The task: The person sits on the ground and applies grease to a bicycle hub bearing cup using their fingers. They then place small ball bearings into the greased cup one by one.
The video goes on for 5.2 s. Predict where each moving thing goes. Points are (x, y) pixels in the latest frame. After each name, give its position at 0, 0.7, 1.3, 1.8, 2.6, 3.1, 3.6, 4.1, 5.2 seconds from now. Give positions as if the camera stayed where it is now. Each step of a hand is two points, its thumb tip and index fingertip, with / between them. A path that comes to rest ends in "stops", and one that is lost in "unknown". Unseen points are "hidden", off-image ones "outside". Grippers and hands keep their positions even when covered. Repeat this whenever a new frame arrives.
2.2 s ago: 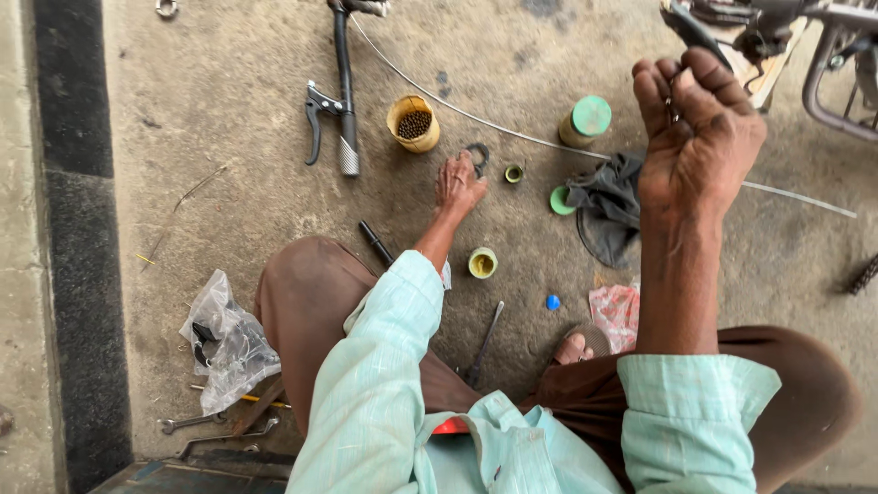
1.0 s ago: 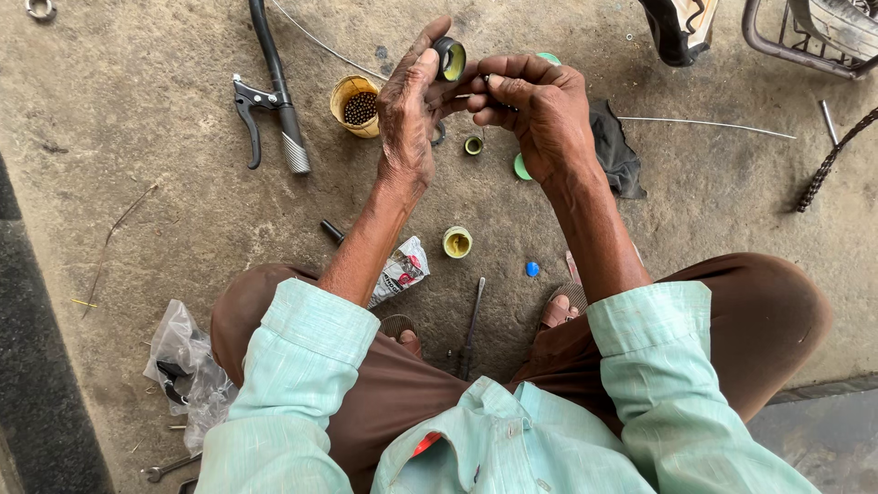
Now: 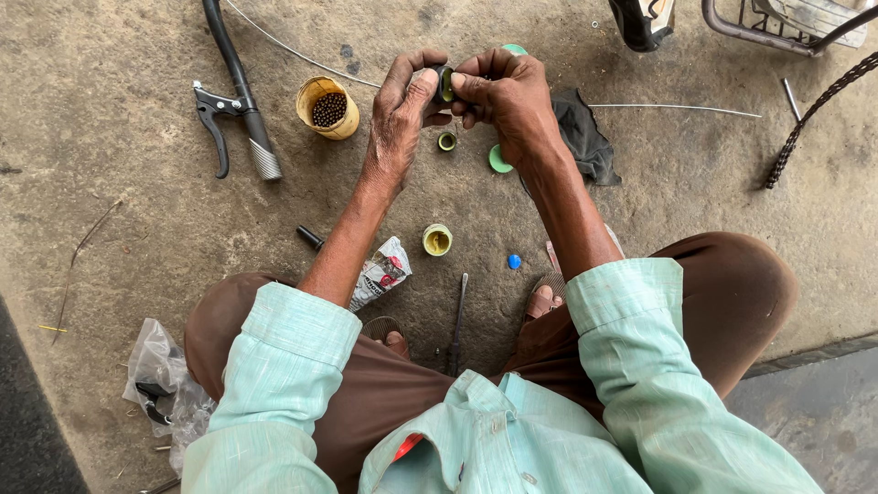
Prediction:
handful of small ball bearings: hidden hidden (457, 85) (468, 90) (485, 98) (478, 96) (476, 95) (474, 95) hidden
left hand: (427, 71)/(442, 56) (435, 79)/(442, 58) (426, 76)/(431, 51) (432, 79)/(439, 58) (423, 70)/(431, 42) (432, 74)/(434, 51) (435, 76)/(435, 50) (442, 82)/(444, 46) (440, 84)/(442, 49)

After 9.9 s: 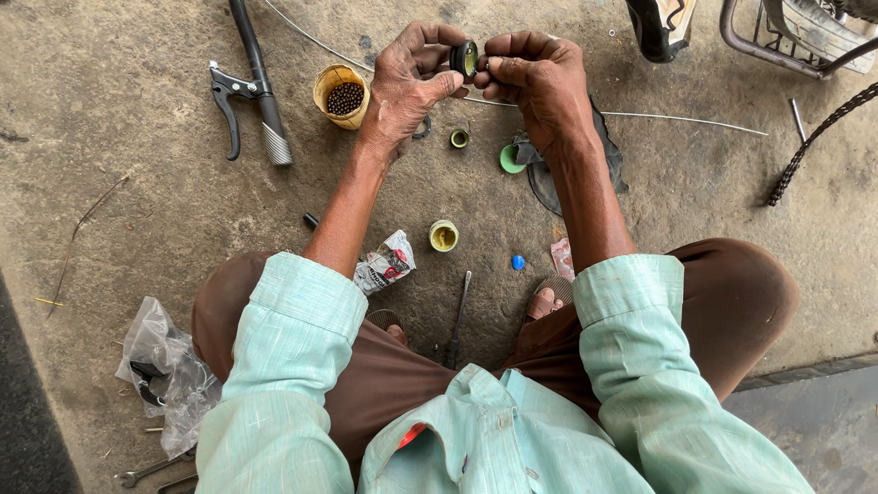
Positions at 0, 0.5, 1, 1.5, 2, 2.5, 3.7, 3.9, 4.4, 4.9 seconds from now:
handful of small ball bearings: hidden hidden hidden hidden hidden hidden hidden (508, 59) (502, 61) (498, 84)
right hand: (496, 59)/(493, 48) (487, 59)/(484, 56) (481, 66)/(487, 59) (492, 54)/(487, 52) (486, 64)/(483, 56) (482, 68)/(482, 60) (485, 53)/(485, 45) (470, 62)/(479, 53) (505, 59)/(492, 40) (493, 61)/(481, 48)

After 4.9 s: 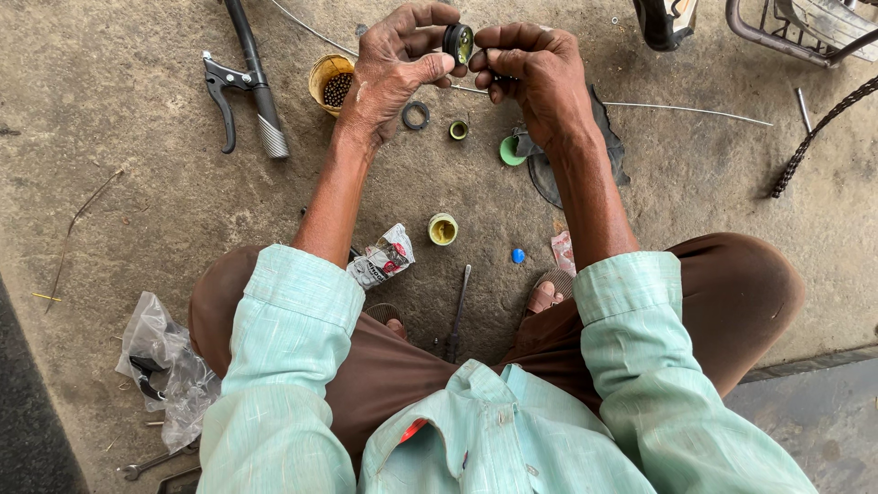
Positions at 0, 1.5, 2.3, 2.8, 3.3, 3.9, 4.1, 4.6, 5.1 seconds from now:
black greased bearing cup: (458, 43) (448, 33) (443, 23) (451, 30) (454, 35) (460, 38) (466, 44) (467, 50) (451, 31)
left hand: (450, 62)/(450, 18) (439, 52)/(441, 5) (434, 45)/outside (442, 50)/(441, 4) (447, 52)/(446, 7) (451, 54)/(453, 8) (455, 60)/(458, 15) (456, 64)/(460, 22) (426, 30)/(446, 9)
right hand: (495, 52)/(482, 39) (483, 65)/(464, 38) (492, 59)/(477, 31) (479, 74)/(461, 33) (480, 75)/(463, 43) (494, 42)/(491, 38) (487, 48)/(485, 45) (485, 54)/(486, 50) (496, 65)/(481, 32)

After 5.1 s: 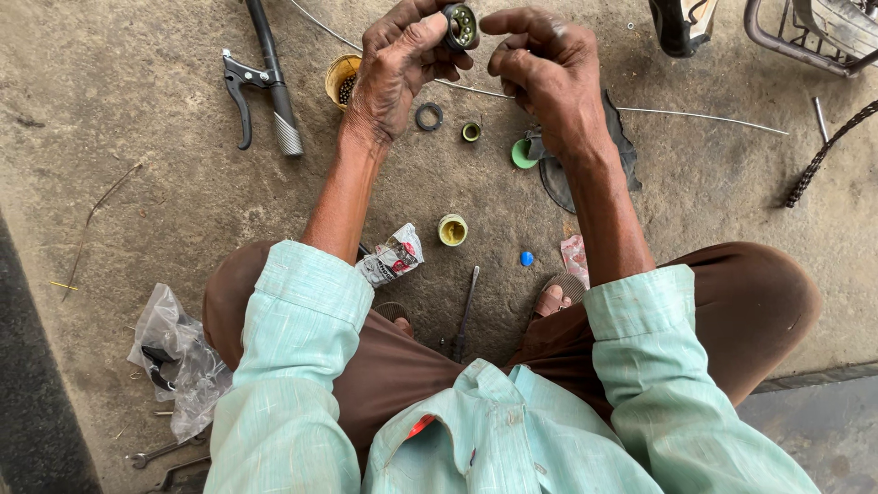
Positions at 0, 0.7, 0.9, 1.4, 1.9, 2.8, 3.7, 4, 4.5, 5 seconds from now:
black greased bearing cup: (460, 27) (459, 44) (460, 50) (452, 37) (455, 23) (463, 6) (454, 18) (462, 17) (457, 23) (452, 20)
handful of small ball bearings: hidden (510, 63) (504, 61) (516, 62) (508, 68) (507, 84) (515, 72) (520, 92) hidden hidden
left hand: (434, 26)/(455, 5) (442, 23)/(467, 34) (445, 27)/(470, 41) (429, 13)/(450, 46) (436, 26)/(452, 7) (448, 28)/outside (433, 18)/outside (441, 24)/outside (438, 20)/outside (437, 21)/outside
right hand: (505, 62)/(490, 29) (492, 72)/(467, 43) (486, 76)/(466, 56) (500, 64)/(470, 28) (484, 82)/(458, 33) (495, 62)/(477, 15) (497, 82)/(478, 22) (502, 72)/(484, 45) (513, 72)/(497, 16) (471, 85)/(459, 23)

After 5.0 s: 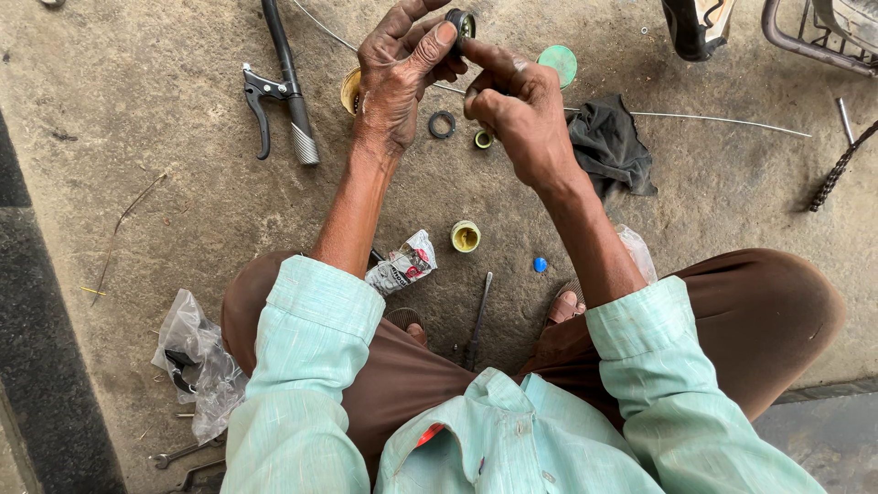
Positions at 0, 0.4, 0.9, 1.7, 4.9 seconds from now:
black greased bearing cup: (460, 32) (447, 40) (443, 52) (444, 66) hidden
handful of small ball bearings: hidden hidden (513, 82) (494, 97) hidden
small greased metal cone: (483, 139) (483, 139) (483, 139) (483, 139) (500, 83)
left hand: (445, 33)/outside (429, 20)/(449, 20) (427, 15)/(440, 59) (443, 29)/(443, 74) (525, 95)/(504, 83)
right hand: (479, 94)/(467, 34) (502, 91)/(486, 24) (489, 96)/(463, 60) (484, 100)/(453, 68) unknown

